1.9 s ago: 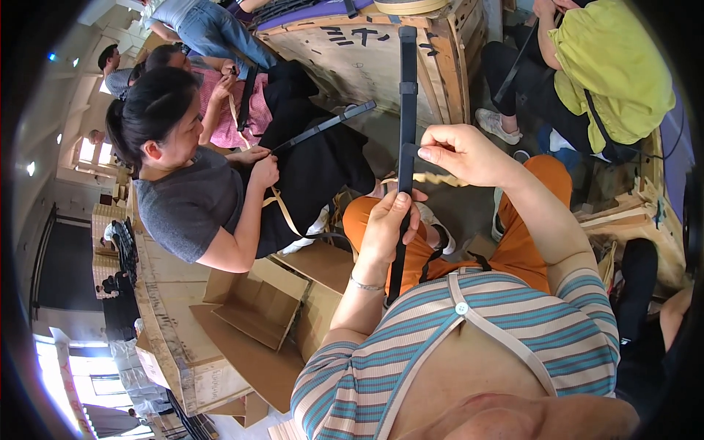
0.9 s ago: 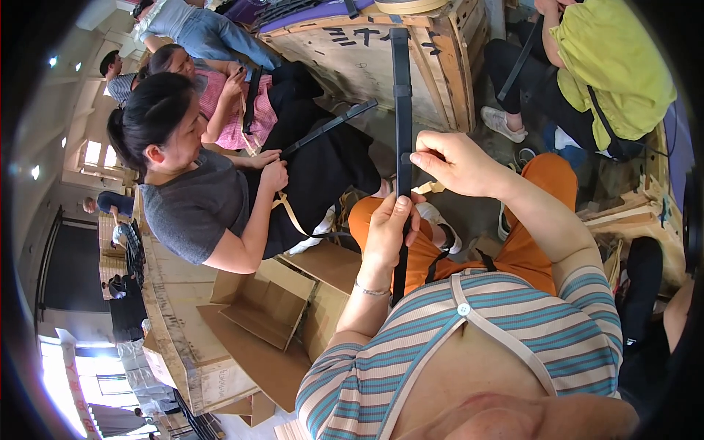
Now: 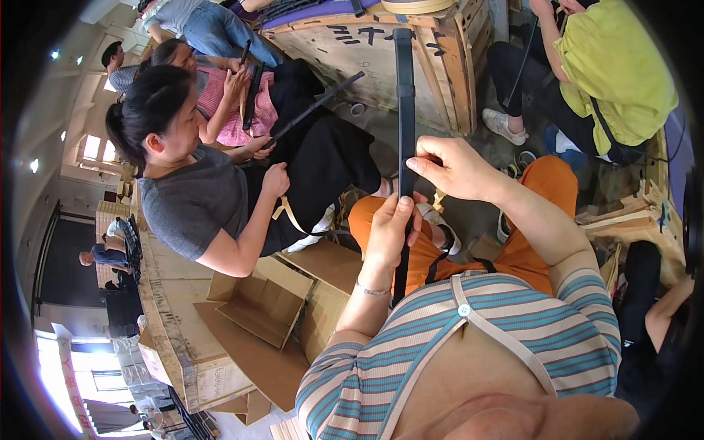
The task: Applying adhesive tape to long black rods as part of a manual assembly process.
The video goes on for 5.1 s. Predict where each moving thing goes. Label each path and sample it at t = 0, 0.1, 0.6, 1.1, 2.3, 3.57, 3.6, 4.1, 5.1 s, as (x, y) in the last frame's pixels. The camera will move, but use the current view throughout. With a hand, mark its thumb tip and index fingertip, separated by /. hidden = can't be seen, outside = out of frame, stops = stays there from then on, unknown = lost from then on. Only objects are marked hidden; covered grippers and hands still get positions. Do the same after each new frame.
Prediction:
long black rod bundle: (407, 165) (406, 164) (399, 160) (398, 167) (392, 183) (388, 208) (389, 207) (380, 198) (385, 154)
black tape strip with yellow backing: (439, 196) (438, 196) (426, 186) (420, 190) (415, 188) (423, 241) (424, 241) (421, 188) (430, 147)
left hand: (406, 193)/(423, 199) (407, 193)/(423, 200) (402, 189)/(417, 200) (408, 195)/(396, 193) (386, 211)/(402, 205) (384, 236)/(407, 237) (386, 235)/(408, 235) (367, 212)/(408, 230) (419, 189)/(408, 190)
right hand: (413, 163)/(431, 166) (411, 163)/(431, 166) (405, 161)/(425, 165) (409, 169)/(417, 173) (412, 192)/(432, 191) (404, 216)/(398, 211) (405, 215)/(398, 210) (414, 185)/(414, 169) (426, 161)/(423, 122)

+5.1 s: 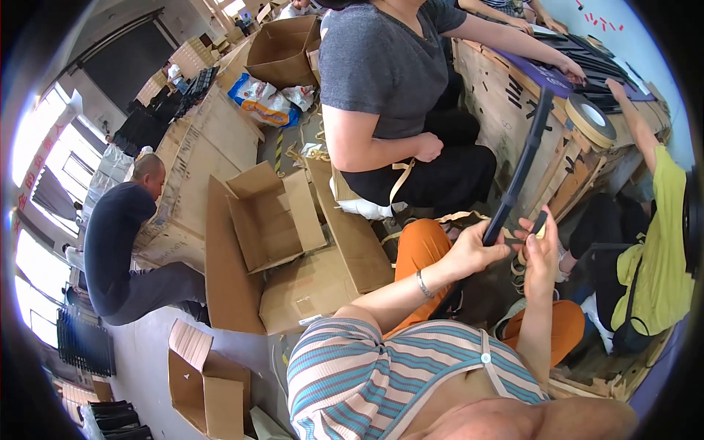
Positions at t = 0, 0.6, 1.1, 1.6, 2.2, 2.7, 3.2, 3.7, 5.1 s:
long black rod bundle: (507, 205) (508, 200) (489, 194) (475, 171) (500, 186) (502, 195) (506, 198) (497, 238) (531, 210)
black tape strip with yellow backing: (537, 227) (519, 235) (541, 229) (526, 227) (529, 220) (507, 235) (514, 245) (512, 279) (535, 233)
left hand: (509, 248)/(500, 242) (513, 249)/(502, 241) (508, 229)/(497, 224) (503, 215)/(494, 199) (501, 221)/(495, 223) (499, 229)/(493, 231) (502, 233)/(496, 235) (495, 253)/(493, 263) (502, 243)/(501, 261)
right hand: (531, 233)/(542, 207) (567, 225)/(561, 218) (537, 250)/(536, 244) (548, 242)/(517, 246) (533, 241)/(537, 213) (519, 254)/(513, 249) (525, 262)/(521, 263) (537, 278)/(531, 280) (539, 223)/(539, 235)

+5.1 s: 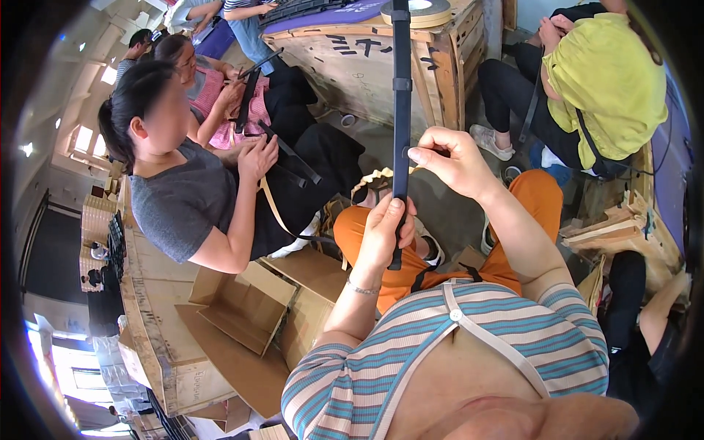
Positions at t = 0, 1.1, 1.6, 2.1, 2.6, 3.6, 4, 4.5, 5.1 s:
long black rod bundle: (401, 145) (400, 143) (403, 153) (436, 156) (455, 143) (465, 155) (454, 150) (432, 147) (391, 153)
black tape strip with yellow backing: (416, 165) (412, 159) (392, 183) (410, 195) (413, 178) (433, 198) (431, 189) (421, 178) (414, 177)
left hand: (397, 196)/(412, 210) (400, 198)/(414, 209) (403, 206)/(417, 219) (419, 234)/(434, 247) (433, 217)/(441, 232) (448, 220)/(433, 212) (441, 208)/(429, 196) (427, 198)/(414, 185) (389, 198)/(375, 190)
right hand: (412, 154)/(423, 163) (405, 157)/(415, 165) (405, 168)/(421, 173) (426, 199)/(446, 202) (432, 188)/(450, 192) (444, 191)/(461, 202) (442, 182)/(457, 192) (426, 180)/(437, 184) (415, 182)/(427, 181)

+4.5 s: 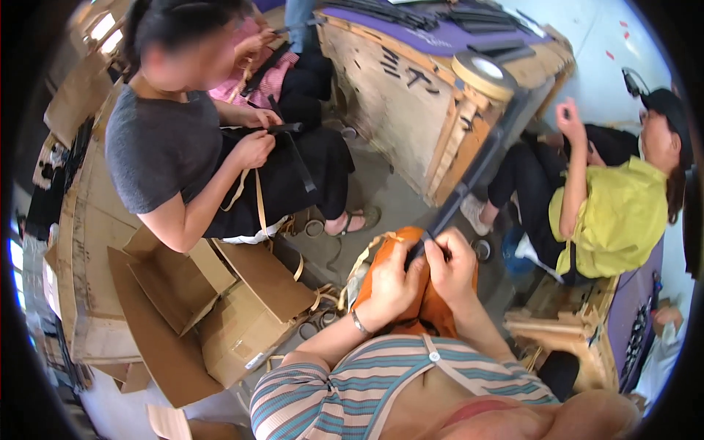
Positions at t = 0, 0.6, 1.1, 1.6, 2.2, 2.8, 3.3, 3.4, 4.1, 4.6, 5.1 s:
long black rod bundle: (447, 211) (409, 202) (420, 204) (410, 217) (391, 209) (431, 222) (429, 230) (428, 227) (413, 217) (389, 212) (394, 211)
black tape strip with yellow backing: (425, 238) (426, 238) (430, 237) (422, 253) (426, 249) (454, 257) (458, 270) (456, 270) (429, 252) (411, 249) (413, 246)
left hand: (421, 257)/(414, 240) (387, 246)/(376, 232) (399, 248)/(395, 242) (384, 259)/(380, 249) (368, 245)/(382, 251) (407, 249)/(418, 266) (403, 246)/(414, 290) (400, 242)/(412, 291) (404, 248)/(405, 249) (380, 241)/(390, 232) (387, 235)/(398, 242)
right hand: (429, 242)/(438, 250) (424, 244)/(436, 247) (433, 242)/(446, 251) (424, 255)/(436, 263) (432, 256)/(447, 264) (460, 263)/(470, 271) (465, 277)/(474, 280) (463, 276)/(472, 279) (423, 257)/(428, 245) (411, 247)/(414, 249) (404, 247)/(406, 243)

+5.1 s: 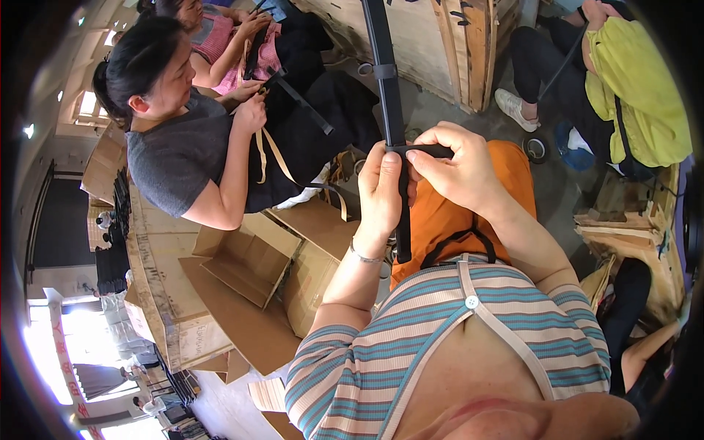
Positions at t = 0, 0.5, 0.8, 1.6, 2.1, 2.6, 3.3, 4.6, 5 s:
long black rod bundle: (393, 121) (395, 132) (364, 114) (460, 109) (414, 110) (404, 121) (401, 119) (395, 116) (400, 113)
black tape strip with yellow backing: (425, 151) (458, 154) (462, 156) (438, 78) (439, 114) (420, 152) (410, 142) (408, 145) (386, 144)
left hand: (391, 146)/(410, 151) (402, 157)/(405, 156) (378, 138)/(393, 161) (444, 207)/(445, 215) (386, 156)/(420, 175) (359, 153)/(411, 172) (347, 157)/(408, 173) (376, 159)/(403, 177) (394, 159)/(408, 171)
right hand: (414, 154)/(417, 150) (460, 134)/(465, 140) (463, 137)/(467, 143) (448, 59)/(440, 64) (450, 122)/(463, 132) (423, 139)/(426, 147) (406, 133)/(410, 140) (406, 135)/(417, 139) (398, 141)/(401, 143)

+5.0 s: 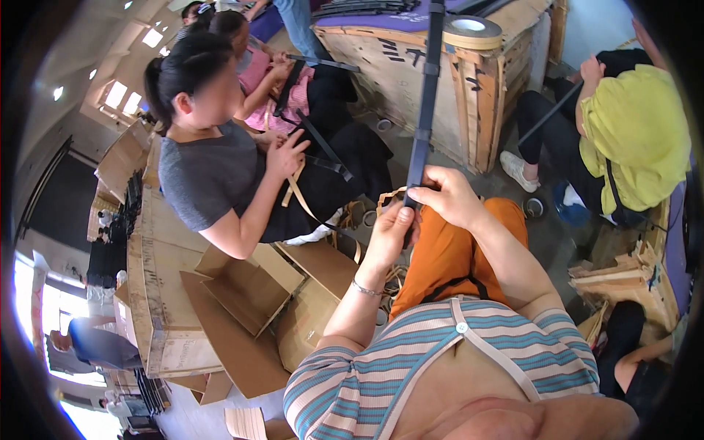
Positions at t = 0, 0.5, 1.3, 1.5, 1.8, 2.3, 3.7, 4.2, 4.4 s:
long black rod bundle: (417, 167) (422, 162) (406, 169) (408, 166) (417, 164) (421, 164) (394, 171) (395, 172) (397, 178)
black tape strip with yellow backing: (403, 192) (431, 192) (436, 195) (437, 194) (425, 194) (424, 194) (419, 207) stops
left hand: (407, 206)/(418, 218) (417, 204)/(408, 202) (390, 205)/(406, 217) (389, 209)/(406, 220) (401, 215)/(413, 223) (410, 210)/(395, 206) (387, 207)/(405, 219) (394, 206)/(405, 215) (396, 206)/(403, 221)
right hand: (413, 191)/(415, 193) (432, 193)/(440, 195) (430, 198)/(440, 187) (429, 201)/(426, 189) (415, 206)/(413, 194) (408, 202)/(395, 176) (410, 212)/(421, 204) (410, 209)/(421, 211) (408, 208)/(421, 213)

